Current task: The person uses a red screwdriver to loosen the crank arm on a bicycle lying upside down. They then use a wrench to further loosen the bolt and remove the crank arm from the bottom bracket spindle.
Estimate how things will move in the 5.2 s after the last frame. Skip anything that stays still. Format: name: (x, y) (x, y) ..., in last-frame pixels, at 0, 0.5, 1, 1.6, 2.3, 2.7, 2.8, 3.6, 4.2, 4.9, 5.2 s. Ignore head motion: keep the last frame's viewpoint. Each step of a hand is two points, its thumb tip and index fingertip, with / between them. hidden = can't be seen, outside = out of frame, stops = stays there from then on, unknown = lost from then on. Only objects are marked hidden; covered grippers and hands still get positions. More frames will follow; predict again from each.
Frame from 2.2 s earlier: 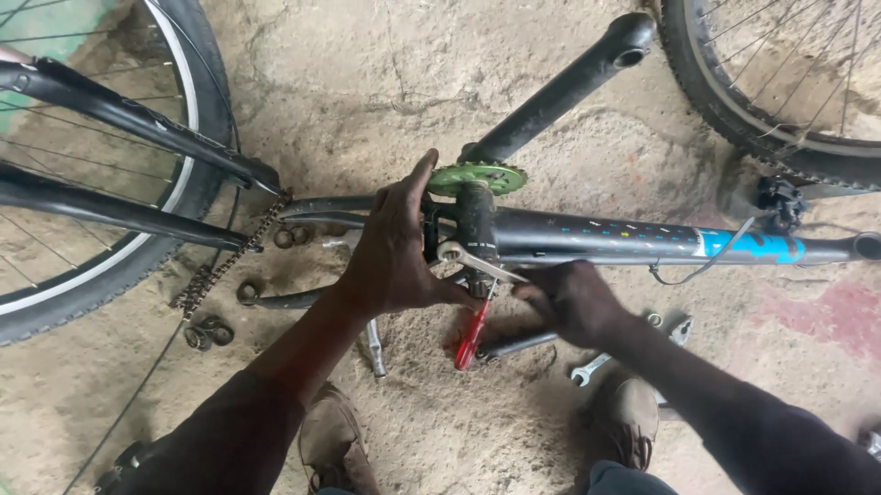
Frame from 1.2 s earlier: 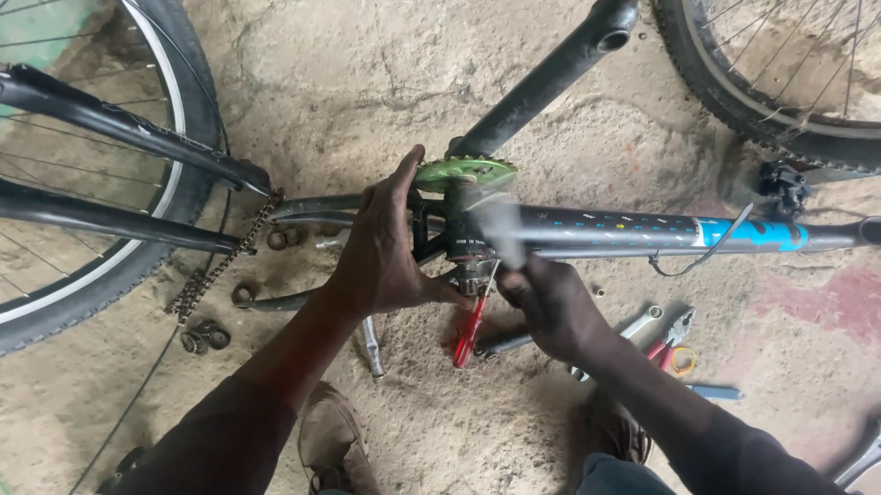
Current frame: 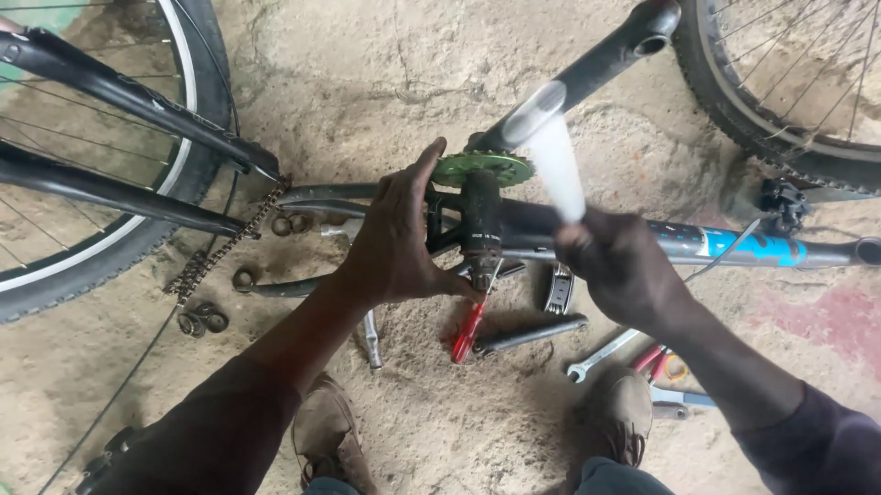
large silver combination wrench: (566, 193) (480, 294) (503, 267) (500, 276) (490, 315) (507, 260) (517, 217) (543, 232) (493, 258) (510, 254) (515, 260)
black bicycle frame with green chainring: (526, 227) (526, 226) (528, 229) (529, 228) (528, 230) (528, 224) (532, 226) (538, 209) stops
left hand: (482, 301)/(438, 146) (487, 292)/(440, 144) (484, 302)/(441, 154) (482, 299)/(440, 149) (486, 302)/(439, 149) (482, 301)/(438, 149) (485, 298)/(437, 145) (487, 291)/(441, 123) (484, 287)/(440, 121) (494, 282)/(448, 118) (492, 274)/(446, 117)
right hand: (539, 254)/(544, 251) (502, 311)/(507, 285) (530, 287)/(528, 274) (515, 298)/(519, 275) (518, 320)/(521, 301) (506, 288)/(528, 290) (532, 266)/(527, 278) (534, 258)/(532, 286) (483, 281)/(498, 300) (534, 281)/(549, 260) (542, 292)/(556, 274)

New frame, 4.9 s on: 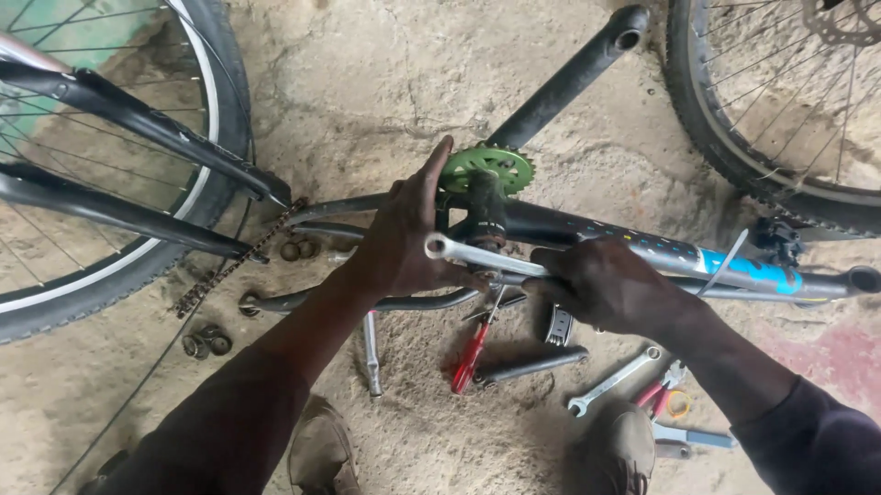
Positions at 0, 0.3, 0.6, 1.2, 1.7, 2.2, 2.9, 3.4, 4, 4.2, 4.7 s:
large silver combination wrench: (512, 264) (516, 270) (583, 182) (518, 269) (590, 202) (544, 286) (561, 285) (658, 245) (655, 245) (649, 248) (665, 176)
small metal spacer ring: hidden hidden hidden hidden (490, 248) (490, 248) (493, 277) (594, 220) (608, 229) (622, 235) (625, 147)
left hand: (497, 288)/(457, 138) (495, 281)/(455, 139) (499, 285)/(455, 137) (497, 276)/(454, 138) (493, 290)/(455, 138) (485, 269)/(452, 140) (486, 249)/(450, 137) (463, 252)/(445, 150) stops
right hand: (534, 289)/(548, 271) (542, 299)/(555, 283) (572, 229)/(563, 225) (541, 296)/(526, 277) (555, 259)/(546, 277) (518, 284)/(495, 279) (527, 278)/(495, 291) (616, 224)/(581, 186) (617, 231)/(578, 192) (619, 232)/(591, 207) (630, 147)/(620, 141)

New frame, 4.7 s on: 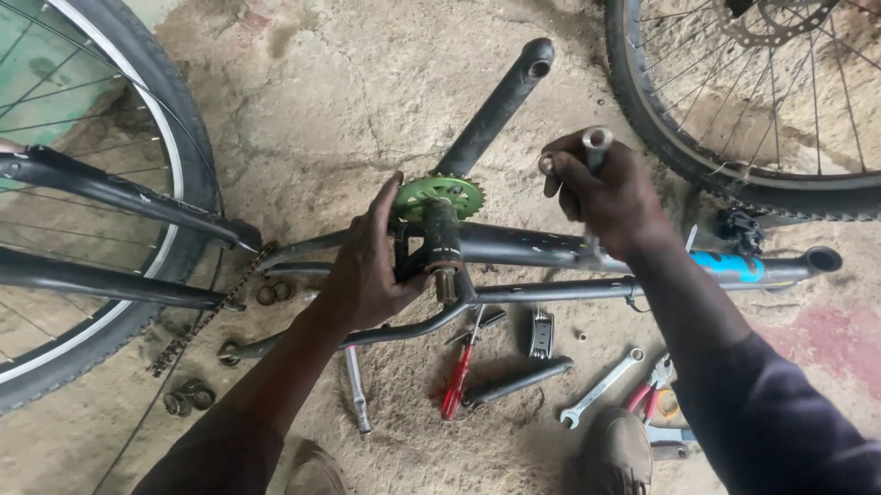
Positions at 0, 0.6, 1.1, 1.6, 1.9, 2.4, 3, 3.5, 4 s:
large silver combination wrench: (595, 186) (553, 207) (529, 219) stops
black bicycle frame with green chainring: (486, 243) (487, 241) (485, 242) (489, 242) (483, 267) (486, 268) (492, 208) (493, 193) (494, 190)
small metal spacer ring: (548, 165) (520, 187) (503, 160) stops
left hand: (431, 277)/(399, 178) (423, 280)/(399, 187) (424, 273)/(397, 181) (430, 273)/(396, 180) (427, 294)/(394, 195) (429, 295)/(391, 198) (439, 241)/(437, 202) (443, 219)/(425, 178) (440, 215)/(427, 175)
right hand: (561, 163)/(552, 158) (518, 201)/(514, 195) (517, 184)/(518, 180) (510, 261)/(529, 249) (507, 296)/(530, 265) (506, 286)/(526, 260) (514, 239)/(537, 216) (511, 224)/(536, 205) (510, 219)/(535, 202)

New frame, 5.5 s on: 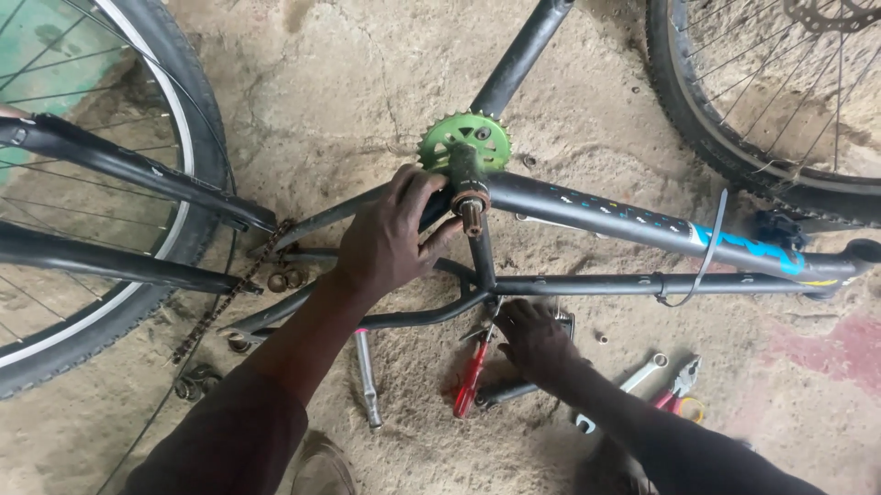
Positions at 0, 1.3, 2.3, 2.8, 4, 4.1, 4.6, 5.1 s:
black bicycle frame with green chainring: (518, 194) (521, 193) (518, 196) (520, 195) (523, 194) (521, 194) (526, 178) (528, 180)
black-handled screwdriver: (489, 326) (545, 256) (544, 246) (527, 254) (549, 261) (553, 258) (605, 197) (610, 195)
left hand: (456, 224)/(441, 184) (454, 226)/(443, 184) (450, 229)/(442, 193) (454, 227)/(444, 192) (456, 222)/(442, 188) (455, 218)/(442, 185) (459, 198)/(448, 168) (458, 202)/(446, 169)
right hand: (500, 346)/(500, 326) (531, 263)/(526, 244) (526, 252)/(512, 235) (510, 263)/(498, 230) (526, 266)/(515, 270) (530, 256)/(515, 259) (578, 196)/(580, 171) (564, 214)/(581, 181)

